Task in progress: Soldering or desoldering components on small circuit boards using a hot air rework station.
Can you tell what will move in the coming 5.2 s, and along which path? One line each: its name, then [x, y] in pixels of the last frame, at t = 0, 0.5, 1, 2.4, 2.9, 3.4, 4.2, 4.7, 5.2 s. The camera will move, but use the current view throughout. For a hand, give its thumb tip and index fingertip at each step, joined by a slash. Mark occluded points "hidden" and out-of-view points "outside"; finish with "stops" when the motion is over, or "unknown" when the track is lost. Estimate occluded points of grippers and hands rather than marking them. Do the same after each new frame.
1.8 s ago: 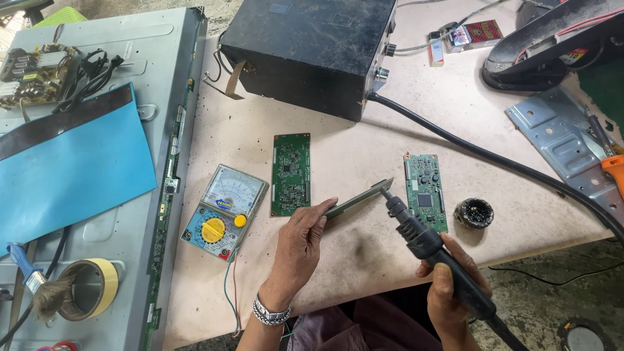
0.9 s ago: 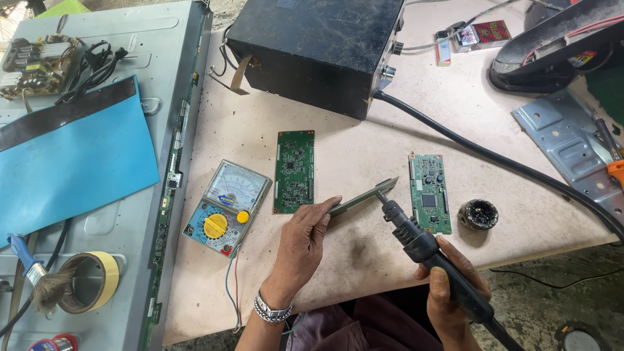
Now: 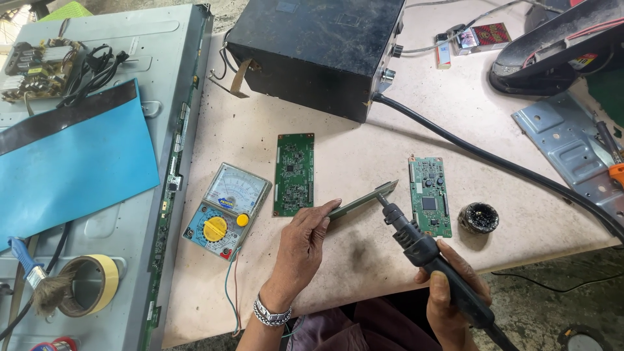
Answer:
black hot air gun: [435, 263] [438, 261] [438, 262] [443, 262] [445, 261] [445, 262] [460, 271] stops
small green circuit board: [360, 201] [360, 201] [360, 201] [368, 196] [369, 197] [369, 198] [377, 200] [374, 198] [372, 197]
left hand: [326, 220]/[337, 200] [326, 219]/[337, 199] [328, 219]/[338, 200] [349, 197]/[368, 188] [349, 203]/[374, 188] [344, 209]/[378, 188] [356, 218]/[363, 204] stops
right hand: [438, 272]/[442, 243] [440, 270]/[444, 242] [441, 271]/[445, 243] [446, 271]/[448, 245] [447, 270]/[450, 246] [447, 272]/[451, 246] [474, 281]/[465, 253] [477, 284]/[467, 260] [486, 290]/[471, 273]

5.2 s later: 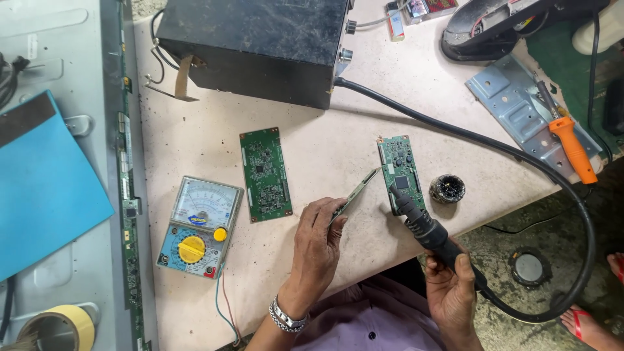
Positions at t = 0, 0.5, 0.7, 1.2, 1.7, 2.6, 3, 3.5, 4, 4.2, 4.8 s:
black hot air gun: [436, 240] [426, 238] [425, 236] [423, 237] [427, 233] [422, 237] [421, 235] [422, 235] [424, 234] [422, 234] [430, 226]
left hand: [342, 216]/[344, 199] [334, 223]/[335, 199] stops
right hand: [464, 256]/[447, 240] [449, 253]/[436, 235] [449, 251]/[435, 234] [445, 252]/[432, 234] [448, 250]/[437, 233] [444, 251]/[431, 233] [444, 250]/[429, 232] [445, 249]/[430, 231] [447, 248]/[432, 231] [445, 249]/[431, 232] [452, 240]/[439, 223]

